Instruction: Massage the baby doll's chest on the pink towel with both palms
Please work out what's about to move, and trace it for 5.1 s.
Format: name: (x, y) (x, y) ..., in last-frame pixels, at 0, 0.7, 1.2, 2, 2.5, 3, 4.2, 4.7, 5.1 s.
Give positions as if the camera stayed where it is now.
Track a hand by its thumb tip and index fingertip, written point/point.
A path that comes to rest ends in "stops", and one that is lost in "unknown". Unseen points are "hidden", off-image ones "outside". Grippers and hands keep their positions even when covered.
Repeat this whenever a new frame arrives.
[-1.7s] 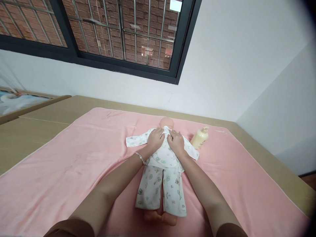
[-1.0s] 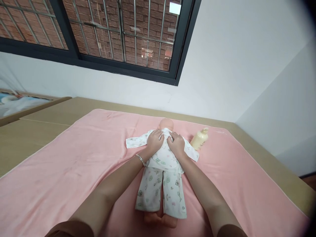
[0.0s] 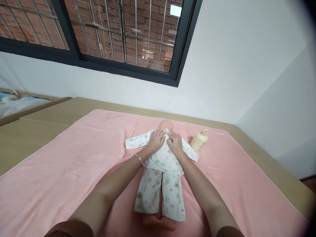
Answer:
left hand: (163, 137)/(167, 133) (161, 134)/(163, 131) (159, 133)/(162, 131) (159, 134)/(162, 132) (170, 132)/(173, 129) (193, 130)/(197, 133) (163, 145)/(164, 134) (152, 117)/(173, 117) (178, 149)/(181, 137)
right hand: (170, 139)/(165, 133) (172, 137)/(171, 131) (166, 138)/(166, 130) (164, 138)/(164, 131) (184, 128)/(180, 124) (208, 134)/(203, 126) (153, 162)/(149, 142) (152, 172)/(158, 139) (165, 188)/(162, 150)

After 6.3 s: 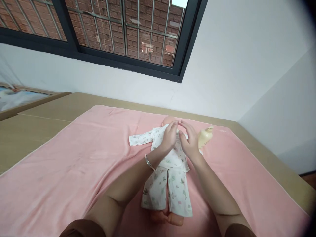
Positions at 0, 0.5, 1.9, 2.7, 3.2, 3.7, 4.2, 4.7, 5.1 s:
left hand: (176, 122)/(181, 122) (162, 126)/(166, 128) (164, 129)/(166, 127) (166, 131)/(167, 127) stops
right hand: (180, 132)/(178, 124) (169, 139)/(166, 134) (171, 136)/(170, 131) (172, 133)/(173, 128) (173, 134)/(172, 131) (174, 135)/(172, 131) (172, 135)/(170, 130) (173, 135)/(170, 128) (173, 135)/(172, 131)

